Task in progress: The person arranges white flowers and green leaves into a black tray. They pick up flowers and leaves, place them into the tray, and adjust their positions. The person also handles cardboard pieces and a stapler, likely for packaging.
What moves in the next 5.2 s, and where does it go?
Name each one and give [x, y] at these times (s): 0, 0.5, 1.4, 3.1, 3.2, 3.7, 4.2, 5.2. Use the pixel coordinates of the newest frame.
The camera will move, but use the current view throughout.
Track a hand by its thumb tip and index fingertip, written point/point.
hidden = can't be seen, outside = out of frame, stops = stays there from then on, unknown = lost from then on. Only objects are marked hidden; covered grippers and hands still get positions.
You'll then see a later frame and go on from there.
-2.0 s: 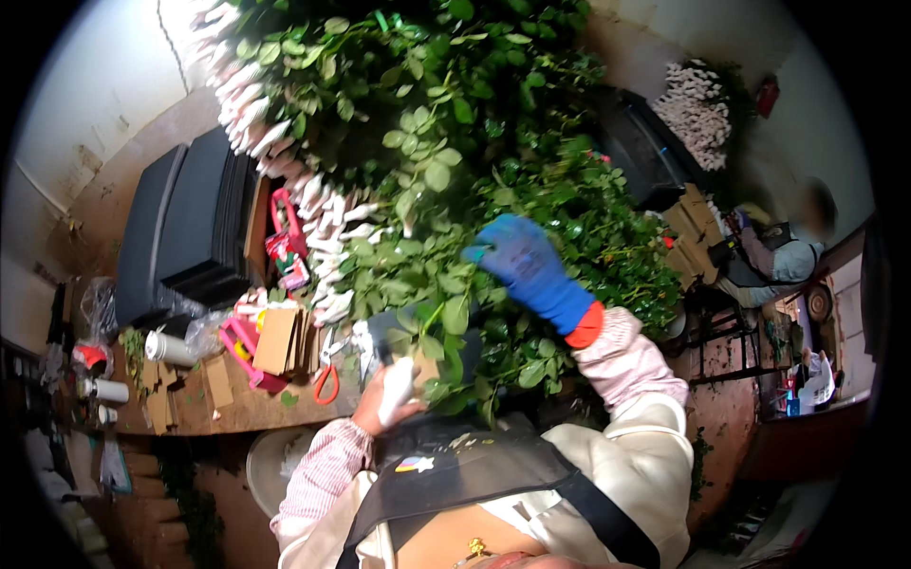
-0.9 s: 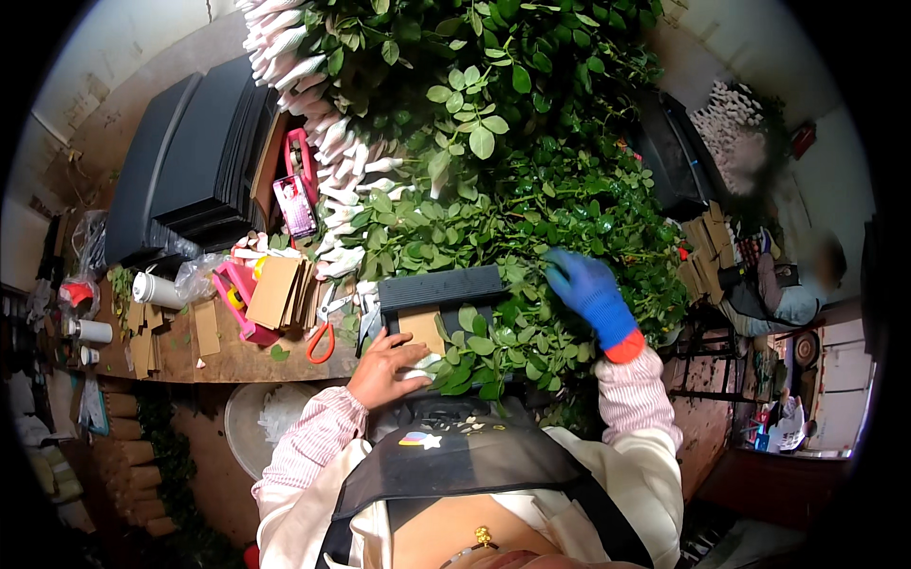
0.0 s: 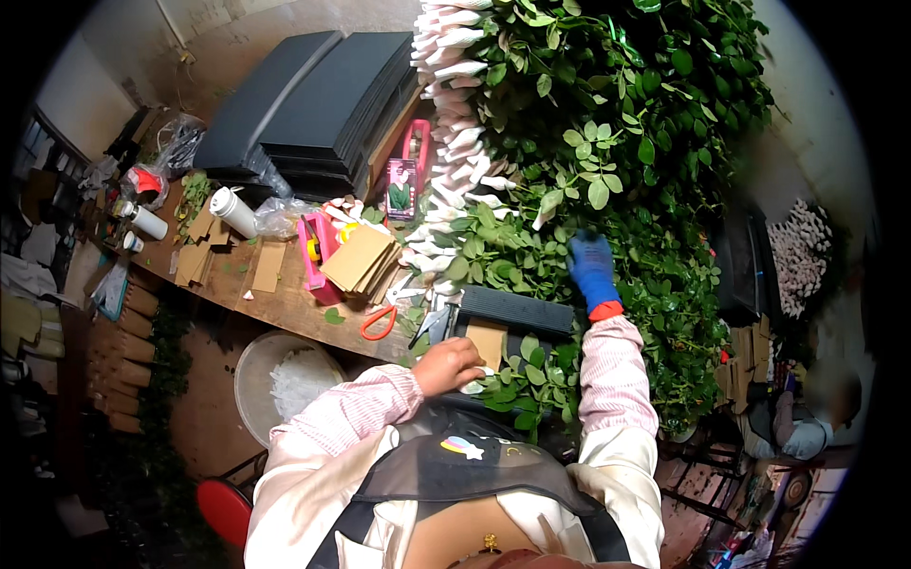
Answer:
leafy white rose: [548, 256] [555, 355] [541, 363] hidden hidden hidden hidden hidden
leafy white rose: [587, 165] [587, 165] [566, 166] hidden hidden hidden hidden hidden
leafy white rose: hidden hidden hidden outside outside [596, 167] [572, 246] hidden
left hand: [480, 374]/[482, 363] [473, 371]/[476, 331] [472, 374]/[482, 344] [470, 379]/[476, 350] [473, 379]/[481, 350] [472, 373]/[481, 347] [474, 359]/[475, 348] [475, 360]/[484, 334]
right hand: [568, 261]/[571, 238] [628, 369]/[616, 353] [587, 148]/[587, 150] [675, 47]/[678, 38] [677, 55]/[680, 42] [701, 276]/[707, 258] [616, 274]/[619, 257] [600, 362]/[599, 353]

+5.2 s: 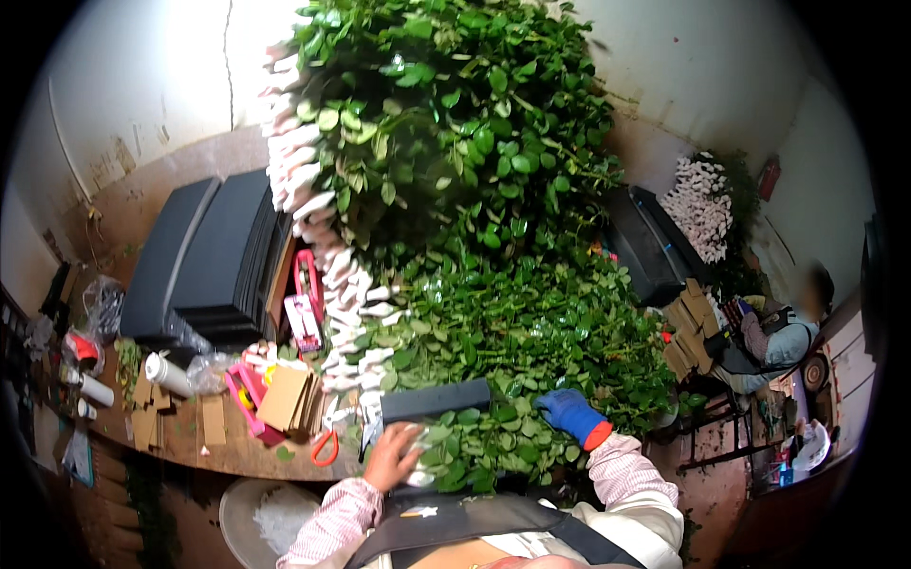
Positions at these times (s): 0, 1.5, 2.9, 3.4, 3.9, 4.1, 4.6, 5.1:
leafy white rose: hidden [442, 86] [414, 127] hidden hidden hidden hidden hidden
leafy white rose: hidden hidden hidden [445, 339] [515, 378] [513, 409] [446, 424] [438, 418]
white mesh bud sleeve: hidden hidden hidden hidden hidden [383, 418] [402, 424] [414, 419]
left hand: [420, 452]/[419, 428] [419, 454]/[416, 431] [413, 453]/[414, 429] [401, 446]/[404, 424] [401, 446]/[399, 419] [396, 444]/[393, 428] [420, 450]/[407, 434] [427, 440]/[411, 425]
right hand: [542, 408]/[538, 400] [555, 184]/[548, 162] [525, 316]/[519, 297] [457, 350]/[452, 337] [562, 358]/[544, 342] [553, 399]/[535, 388] [474, 430]/[470, 403] [446, 432]/[448, 412]

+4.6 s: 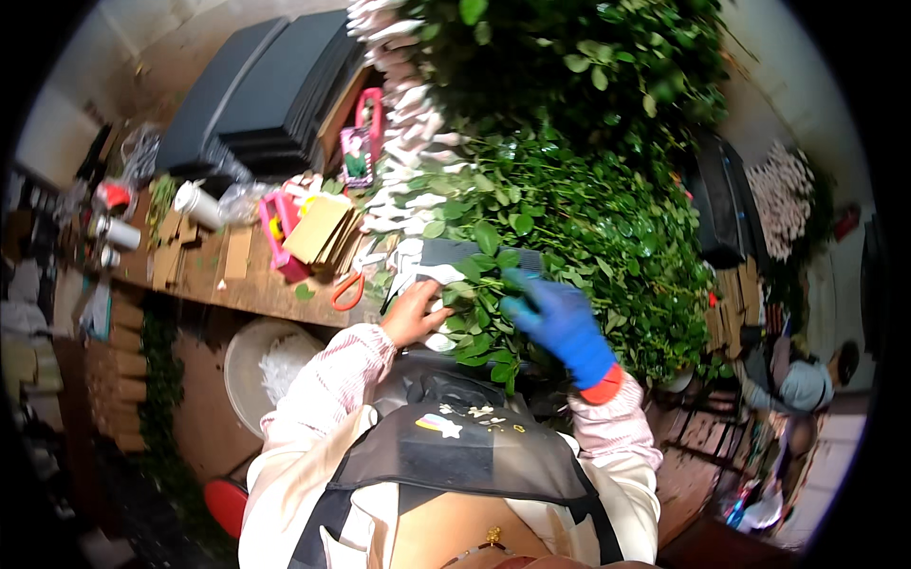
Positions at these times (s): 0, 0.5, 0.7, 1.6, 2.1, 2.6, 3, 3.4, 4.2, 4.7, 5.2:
leafy white rose: [495, 277] [479, 276] stops
white mesh bud sleeve: [441, 273] [453, 276] [453, 278] [417, 290] [406, 300] hidden hidden hidden hidden hidden hidden
white mesh bud sleeve: hidden hidden hidden [425, 292] [425, 292] [430, 302] [369, 323] hidden hidden hidden hidden
white mesh bud sleeve: hidden hidden hidden [438, 321] [438, 321] [438, 321] [438, 321] [440, 317] [373, 352] hidden hidden
white mesh bud sleeve: [438, 341] [438, 341] [438, 341] [438, 341] [438, 341] [438, 341] [438, 341] [438, 341] [396, 311] hidden hidden
left hand: [449, 313]/[440, 292] [461, 302]/[448, 282] [449, 274]/[443, 286] [431, 287]/[424, 298] [413, 288]/[414, 300] [441, 302]/[428, 311] [402, 315]/[388, 321] [426, 314]/[421, 320] [388, 319]/[392, 327] [383, 343]/[371, 327] [452, 355]/[439, 293]
right hand: [517, 301]/[521, 270] [482, 299]/[490, 280] [481, 298]/[491, 282] [481, 299]/[488, 285] [484, 299]/[490, 288] [478, 317]/[493, 285] [475, 320]/[484, 296] [472, 328]/[484, 316] [475, 344]/[484, 333] [476, 341]/[479, 343] [470, 335]/[476, 324]

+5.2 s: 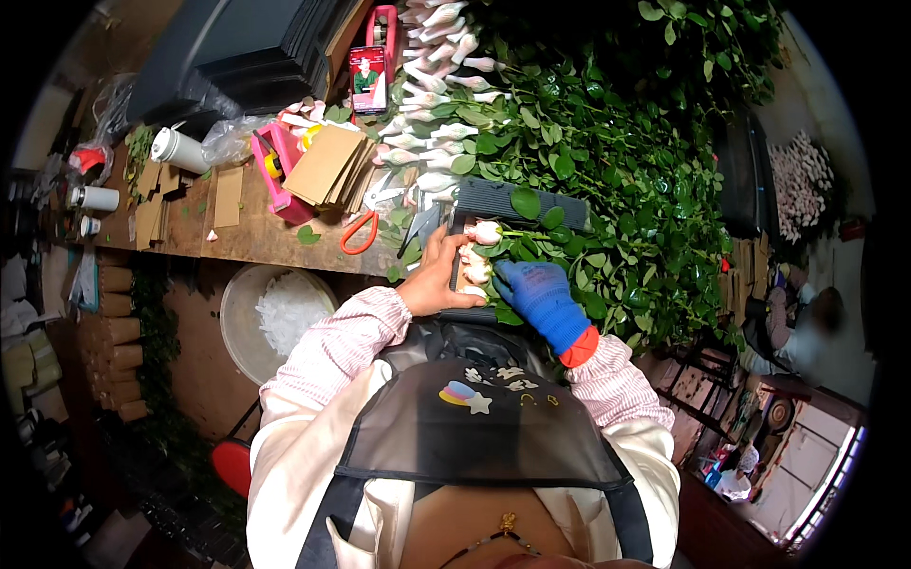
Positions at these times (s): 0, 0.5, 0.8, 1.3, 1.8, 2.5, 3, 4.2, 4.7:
brown cardboard piece: hidden hidden hidden hidden hidden hidden [325, 165] [456, 204] [486, 260]
leafy white rose: [521, 236] [521, 236] [521, 236] [519, 231] [512, 234] [507, 238] [501, 233] hidden hidden
left hand: [477, 306]/[463, 237] [477, 286]/[464, 235] [478, 286]/[467, 243] [480, 269]/[465, 254] [483, 268]/[461, 230] [478, 256]/[460, 237] [481, 252]/[463, 232] [410, 222]/[417, 219] [480, 281]/[489, 240]
right hand: [499, 287]/[504, 274] [493, 288]/[496, 274] [495, 269]/[504, 260] [500, 253]/[513, 244] [497, 253]/[509, 248] [503, 253]/[495, 225] [498, 247]/[494, 225] [502, 250]/[499, 226] [507, 263]/[514, 265]

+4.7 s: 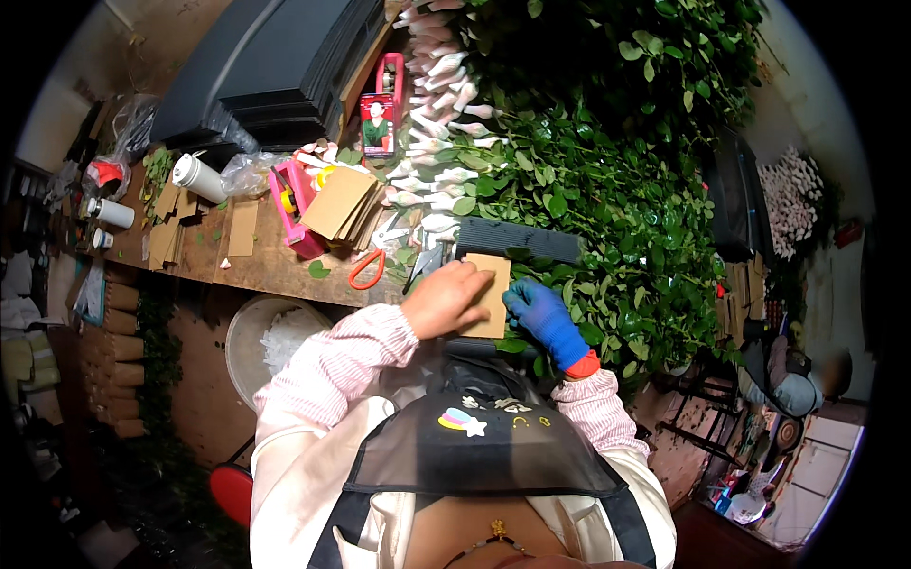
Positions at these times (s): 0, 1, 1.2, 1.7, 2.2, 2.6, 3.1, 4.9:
black corrugated wrapper: [515, 248] [505, 291] [503, 289] [503, 293] [492, 295] [497, 288] stops
brown cardboard piece: [485, 294] [493, 280] [495, 264] [483, 262] hidden hidden hidden hidden
black stapler: [427, 263] [427, 263] [427, 263] [427, 263] [427, 263] [429, 265] [426, 253] [432, 284]
left hand: [479, 314]/[487, 275] [483, 286]/[486, 266] [481, 295]/[486, 281] [483, 321]/[498, 300] [487, 315]/[487, 304] [432, 289]/[414, 259] [423, 285]/[405, 253] [417, 306]/[417, 302]
right hand: [505, 298]/[512, 300] [505, 307]/[507, 286] [500, 288]/[507, 281] [517, 226]/[523, 209] [507, 290]/[497, 274] [510, 310]/[496, 279] [513, 318]/[500, 286] [521, 312]/[504, 280]

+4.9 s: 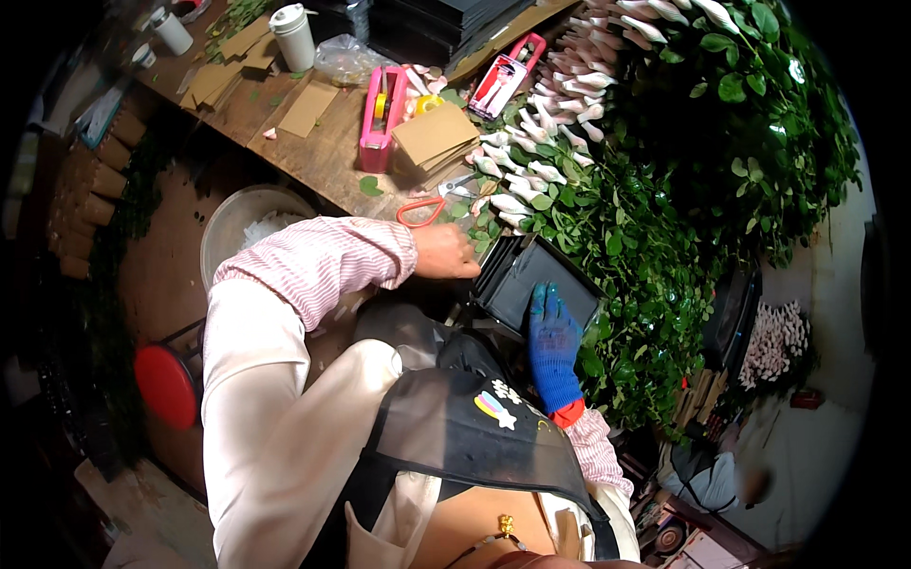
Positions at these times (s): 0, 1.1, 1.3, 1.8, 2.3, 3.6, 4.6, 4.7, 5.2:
black stapler: [484, 256] [528, 303] [577, 333] [605, 347] [572, 354] [463, 241] stops
left hand: [456, 269]/[459, 265] [521, 344]/[532, 273] [529, 334]/[558, 290] [529, 336]/[569, 300] unknown
right hand: [543, 320]/[544, 285] [488, 339]/[540, 278] [545, 351]/[584, 321] [574, 358]/[589, 346] [556, 380]/[575, 354] [613, 346]/[615, 345] [570, 323]/[578, 302] [567, 322]/[576, 301] [572, 329]/[581, 308]

